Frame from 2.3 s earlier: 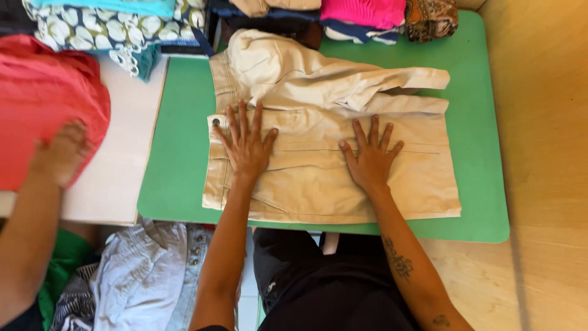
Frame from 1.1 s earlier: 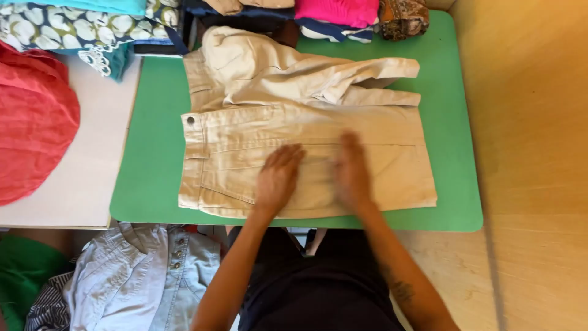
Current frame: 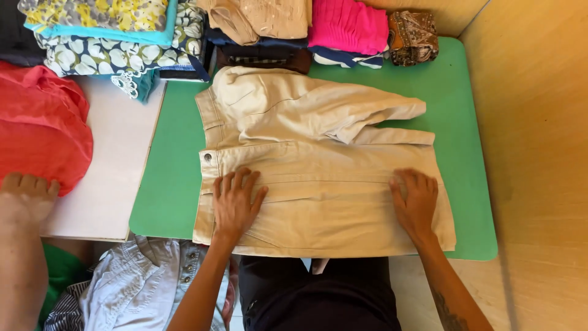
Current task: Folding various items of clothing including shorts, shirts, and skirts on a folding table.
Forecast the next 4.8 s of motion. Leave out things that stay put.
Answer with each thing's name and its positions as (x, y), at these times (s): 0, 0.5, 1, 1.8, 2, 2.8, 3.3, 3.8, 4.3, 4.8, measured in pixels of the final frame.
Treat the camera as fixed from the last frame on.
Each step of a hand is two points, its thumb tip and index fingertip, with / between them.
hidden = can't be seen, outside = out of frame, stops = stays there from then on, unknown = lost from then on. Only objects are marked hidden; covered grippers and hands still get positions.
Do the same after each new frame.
beige shorts: (320, 164) (322, 172) (324, 191) (325, 191) (327, 188) (333, 179) (324, 170) stops
left hand: (266, 191)/(259, 173) (305, 171)/(301, 146) (297, 139)/(297, 127) (318, 100)/(319, 96) (313, 93)/(308, 90) (307, 81)/(301, 83) (307, 122)/(307, 112) (310, 133)/(301, 109) (310, 126)/(301, 102) (308, 124)/(298, 101)
right hand: (390, 184)/(394, 173) (376, 172)/(381, 151) (414, 125)/(423, 121) (333, 125)/(331, 108) (344, 112)/(340, 104) (420, 79)/(414, 77) (346, 127)/(350, 105) (334, 141)/(337, 119) (334, 132)/(337, 111) (376, 126)/(381, 107)

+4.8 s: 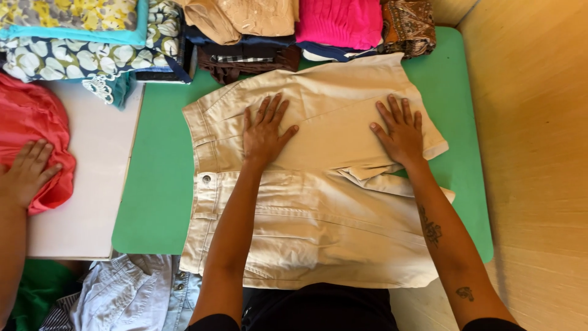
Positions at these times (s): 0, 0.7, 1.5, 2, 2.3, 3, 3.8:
beige shorts: (317, 173) (317, 173) (317, 173) (317, 173) (316, 180) (313, 180) (343, 114)
left hand: (298, 126)/(287, 101) (264, 125)/(241, 100) (259, 123)/(238, 99) (260, 128)/(249, 110) (241, 162)/(236, 146) (225, 183)/(227, 164) (203, 69)/(220, 55)
right hand: (371, 126)/(375, 104) (325, 123)/(331, 103) (393, 111)/(401, 93) (367, 187)/(379, 164) (368, 179)/(366, 172) (365, 191)/(367, 165) (459, 76)/(452, 71)

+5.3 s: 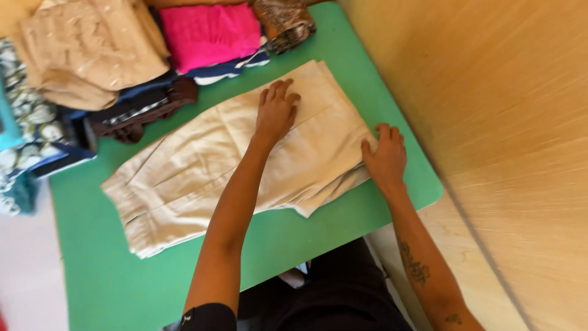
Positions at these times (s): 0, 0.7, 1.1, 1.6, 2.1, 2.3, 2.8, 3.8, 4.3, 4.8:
left hand: (293, 105)/(296, 96) (317, 71)/(314, 70) (323, 76)/(319, 74) (333, 101)/(339, 92) (337, 103)/(340, 80) (341, 101)/(338, 76) (291, 88)/(289, 66) (215, 145)/(198, 124) (250, 168)/(240, 146) (219, 200)/(200, 178)
right hand: (363, 141)/(376, 129) (384, 154)/(401, 150) (388, 157)/(401, 155) (380, 144)/(382, 129) (331, 130)/(344, 106) (339, 149)/(358, 123) (363, 175)/(373, 149) (267, 118)/(269, 92) (261, 166)/(253, 143) (310, 179)/(304, 154)

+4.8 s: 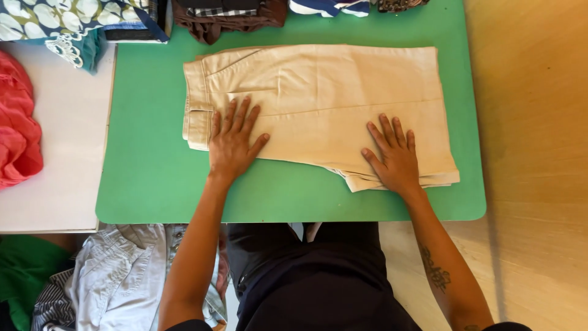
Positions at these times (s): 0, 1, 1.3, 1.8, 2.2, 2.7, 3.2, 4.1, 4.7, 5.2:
beige shorts: (320, 112) (364, 149) (354, 137) (319, 145) (320, 144) (326, 74) (320, 74) (317, 88) (336, 96) (330, 87)
left hand: (270, 136)/(259, 107) (358, 149)/(363, 115) (339, 127)/(347, 99) (277, 102)/(264, 87) (286, 65)/(285, 55) outside (291, 154)/(294, 143) (259, 177)/(259, 173) (271, 136)/(280, 135) (272, 85)/(262, 74)
right hand: (363, 152)/(367, 125) (370, 178)/(365, 158) (340, 149)/(339, 120) (315, 154)/(324, 135) (335, 63)/(349, 54) outside (355, 140)/(353, 125) (369, 202)/(363, 186) (431, 146)/(419, 145) (396, 97)/(391, 98)

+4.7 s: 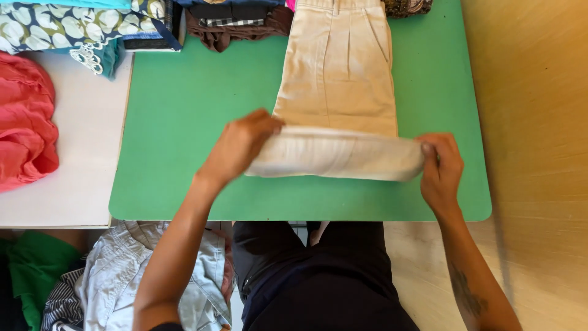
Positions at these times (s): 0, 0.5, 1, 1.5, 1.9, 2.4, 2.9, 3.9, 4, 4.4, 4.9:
beige shorts: (335, 97) (331, 91) (328, 90) (329, 93) (329, 93) (329, 93) (329, 93) (328, 93) (325, 110) (321, 137) (316, 125)
left hand: (274, 132)/(282, 131) (276, 88)/(266, 78) (272, 151)/(260, 136) (253, 160)/(250, 150) (280, 144)/(289, 128) (306, 138)/(302, 113) (296, 140)/(279, 111) (271, 162)/(268, 152) (268, 174)/(264, 165) (257, 171)/(261, 168) (244, 114)/(243, 113)
right hand: (427, 142)/(417, 142) (394, 98)/(389, 100) (371, 103)/(378, 96) (284, 144)/(285, 122) (306, 140)/(297, 120) (331, 143)/(336, 118) (341, 140)/(349, 113) (383, 171)/(378, 168) (388, 182)/(383, 180) (383, 208)/(392, 159) (383, 134)/(381, 130)

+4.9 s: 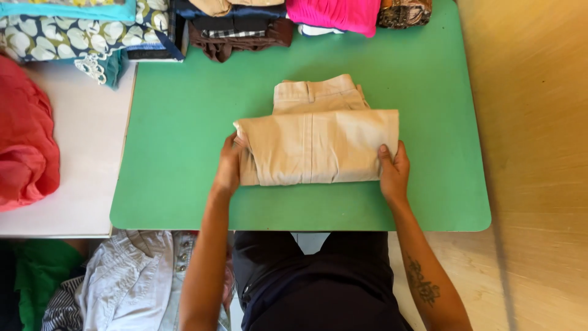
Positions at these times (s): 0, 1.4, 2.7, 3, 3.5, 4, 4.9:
beige shorts: (317, 136) (314, 138) (320, 115) (312, 114) (312, 125) stops
left hand: (246, 126)/(245, 123) (291, 147)/(276, 120) (266, 87)/(262, 89) (254, 91)/(226, 86) (302, 110)/(288, 89) (305, 124)/(289, 103) (297, 151)/(270, 129)
right hand: (384, 146)/(382, 141) (342, 156)/(348, 128) (418, 82)/(412, 71) (369, 113)/(382, 100) (339, 119)/(340, 99) (319, 132)/(324, 107) (344, 149)/(357, 130)

